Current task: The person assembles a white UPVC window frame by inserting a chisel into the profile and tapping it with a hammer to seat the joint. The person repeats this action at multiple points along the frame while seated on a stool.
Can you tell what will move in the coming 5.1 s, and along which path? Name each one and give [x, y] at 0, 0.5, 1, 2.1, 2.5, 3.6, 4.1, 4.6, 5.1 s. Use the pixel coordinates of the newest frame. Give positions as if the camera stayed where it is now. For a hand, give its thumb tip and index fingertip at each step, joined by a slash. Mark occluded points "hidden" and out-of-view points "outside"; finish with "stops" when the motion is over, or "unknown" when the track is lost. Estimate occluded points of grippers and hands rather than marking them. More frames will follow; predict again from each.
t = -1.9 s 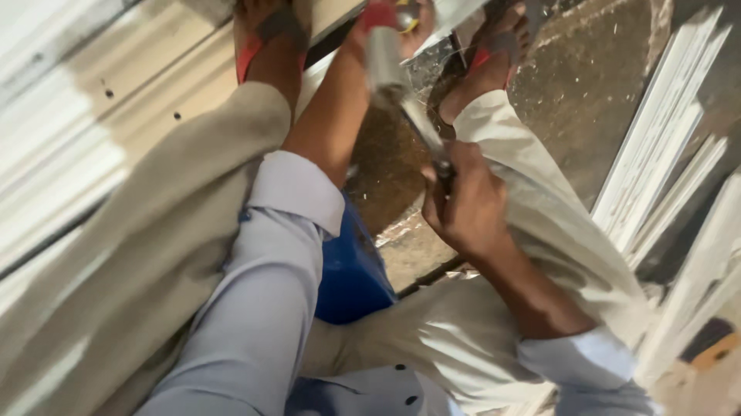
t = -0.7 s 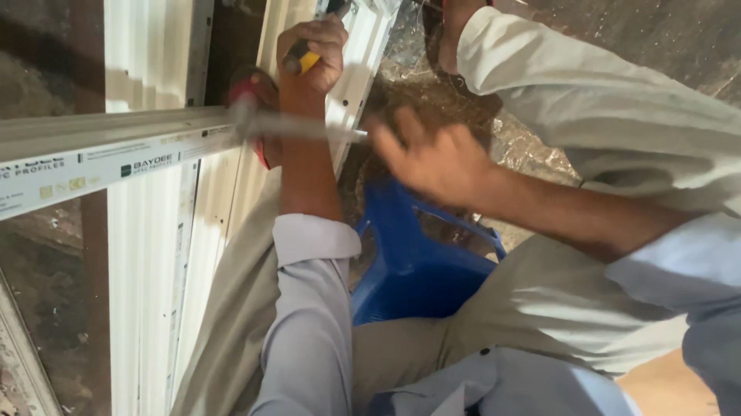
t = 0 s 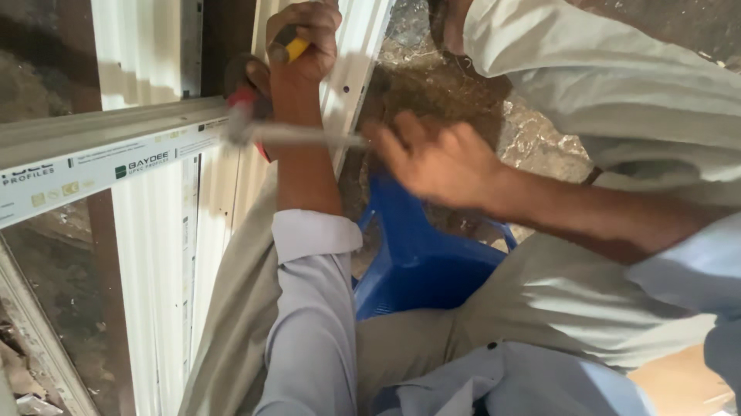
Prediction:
red-tipped steel hammer: [318, 138] [307, 146] [297, 162] [287, 269] [299, 189] [339, 130] [335, 147] [326, 145] [332, 130]
yellow and black handled chisel: [296, 40] [293, 43] [291, 48] [297, 47] [293, 52] [321, 55] [326, 53] [329, 60] [319, 57]
left hand: [300, 7]/outside [299, 9]/[311, 1] [299, 10]/[307, 4] [302, 8]/[319, 2] [292, 1]/outside [318, 31]/[333, 30] [323, 35]/[335, 33] [326, 48]/[339, 44] [288, 51]/[319, 33]
right hand: [401, 152]/[383, 129] [394, 155]/[375, 130] [390, 157]/[373, 135] [375, 189]/[371, 180] [389, 195]/[382, 166] [399, 168]/[396, 124] [396, 178]/[393, 146] [389, 179]/[376, 140] [393, 169]/[386, 136]

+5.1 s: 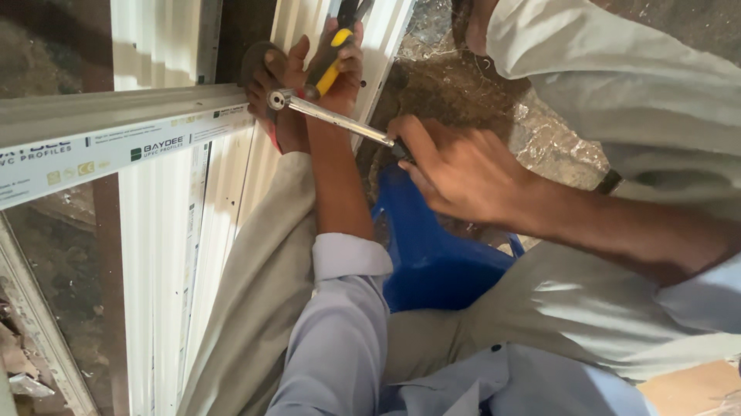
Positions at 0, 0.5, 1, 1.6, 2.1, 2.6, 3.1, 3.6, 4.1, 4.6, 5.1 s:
red-tipped steel hammer: [350, 124] [354, 116] [356, 117] [359, 117] [360, 116] [359, 118] [360, 117] [362, 117] [363, 117] [360, 115] [360, 106]
yellow and black handled chisel: [337, 49] [319, 31] [328, 40] [325, 40] [340, 37] [357, 44] [360, 49] [365, 46] [361, 42] [320, 22] [321, 37]
left hand: [306, 41]/[338, 24] [248, 56]/outside [342, 36]/[328, 27] [340, 33]/[325, 29] [362, 25]/[347, 26] [377, 32]/[365, 32] [381, 35]/[366, 33] [388, 39]/[371, 34] [386, 29]/[369, 23] [351, 9]/[330, 6] [345, 26]/[325, 16]
right hand: [408, 167]/[404, 132] [409, 160]/[407, 126] [410, 161]/[408, 125] [411, 163]/[410, 124] [411, 161]/[412, 125] [412, 162]/[413, 127] [412, 162]/[411, 126] [414, 161]/[415, 125] [412, 159]/[414, 124] [419, 152]/[411, 117] [433, 144]/[415, 108]

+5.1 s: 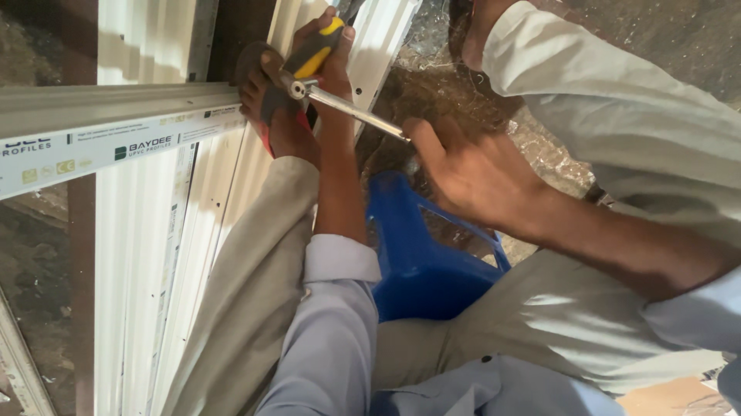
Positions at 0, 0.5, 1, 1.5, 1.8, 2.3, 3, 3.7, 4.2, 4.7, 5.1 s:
red-tipped steel hammer: [365, 117] [363, 124] [363, 121] [370, 119] [346, 134] [326, 129] [342, 101] [328, 101] [332, 104] [311, 123] [334, 86]
yellow and black handled chisel: [323, 42] [340, 44] [335, 42] [334, 36] [331, 29] [326, 24] [328, 18] [322, 21] stops
left hand: [347, 33]/[328, 22] [369, 31]/[348, 21] [364, 27]/[342, 16] [365, 23]/[342, 13] [361, 16]/[341, 6] [360, 8]/[340, 2] [358, 5]/outside [357, 4]/outside [349, 2]/[342, 1] [353, 6]/[343, 2] [355, 0]/outside
right hand: [435, 158]/[420, 122] [428, 159]/[415, 127] [425, 158]/[418, 127] [434, 159]/[423, 125] [421, 166]/[407, 136] [414, 161]/[391, 124] [411, 125]/[395, 94] [403, 145]/[392, 116] [409, 151]/[392, 107] [393, 154]/[384, 124] [410, 129]/[400, 105]

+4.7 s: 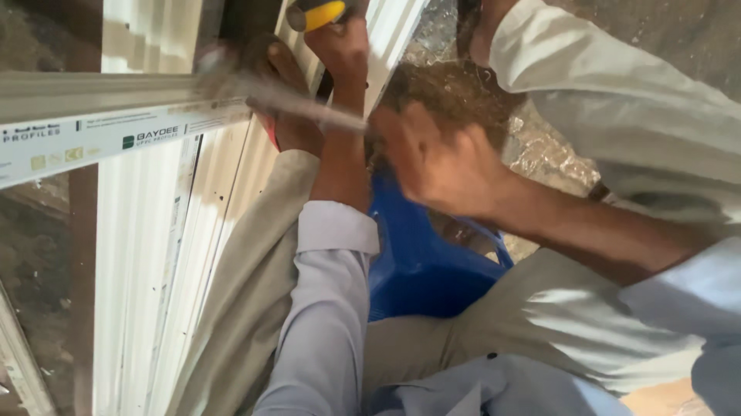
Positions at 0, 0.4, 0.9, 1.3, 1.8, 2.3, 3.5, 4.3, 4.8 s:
red-tipped steel hammer: [315, 111] [339, 74] [336, 81] [346, 88] [351, 106] [348, 107] [359, 99] [360, 100] [364, 103]
yellow and black handled chisel: [323, 10] [324, 11] [319, 15] [320, 14] [343, 33] [350, 50] [345, 43] [350, 44] [348, 37]
left hand: outside outside outside outside [373, 17]/[355, 9] [374, 28]/[354, 21] [370, 29]/[354, 24] [376, 27]/[358, 21] [376, 19]/[358, 13]
right hand: [397, 145]/[389, 114] [414, 121]/[405, 96] [405, 124]/[401, 100] [400, 140]/[395, 97] [406, 149]/[404, 109] [404, 153]/[405, 110] [412, 147]/[411, 113] [414, 146]/[416, 112] [418, 147]/[417, 114]

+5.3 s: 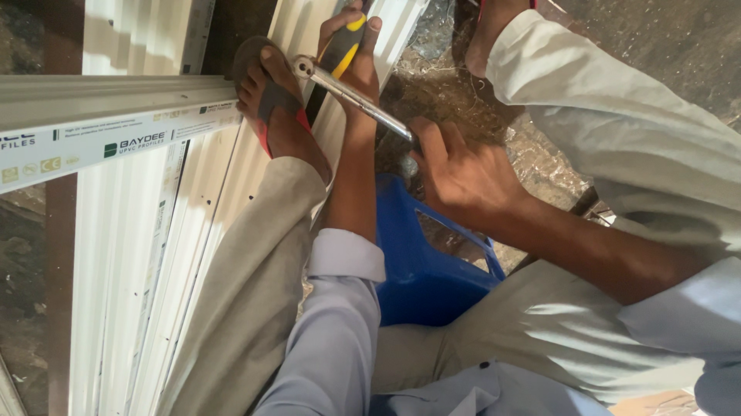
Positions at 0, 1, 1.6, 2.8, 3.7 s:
red-tipped steel hammer: [368, 107] [364, 100] [340, 120] [331, 90] [316, 121]
yellow and black handled chisel: [347, 39] [337, 25] [331, 20] [334, 6] [332, 9]
left hand: [376, 26]/[359, 19] [366, 12]/[349, 6] [367, 3]/[358, 3] outside outside
right hand: [420, 155]/[421, 123] [427, 156]/[413, 105] [406, 160]/[405, 123] [393, 125]/[393, 101] [411, 137]/[395, 106]

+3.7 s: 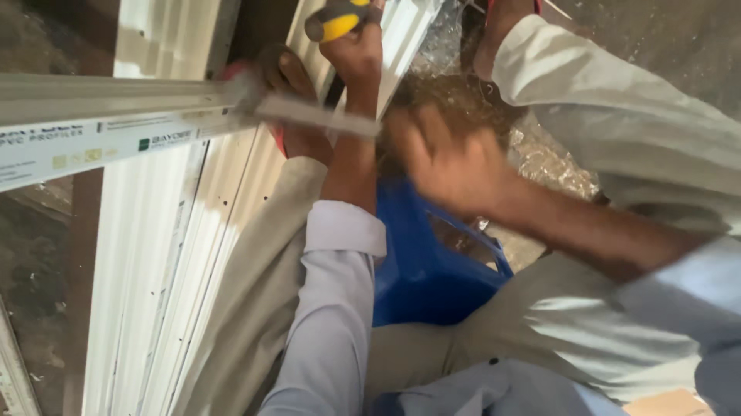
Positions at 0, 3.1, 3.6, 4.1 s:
red-tipped steel hammer: [330, 120] [298, 116] [288, 107] [497, 63]
right hand: [420, 135]/[405, 105] [407, 141]/[399, 116] [402, 133]/[396, 107] [503, 131]/[529, 96]

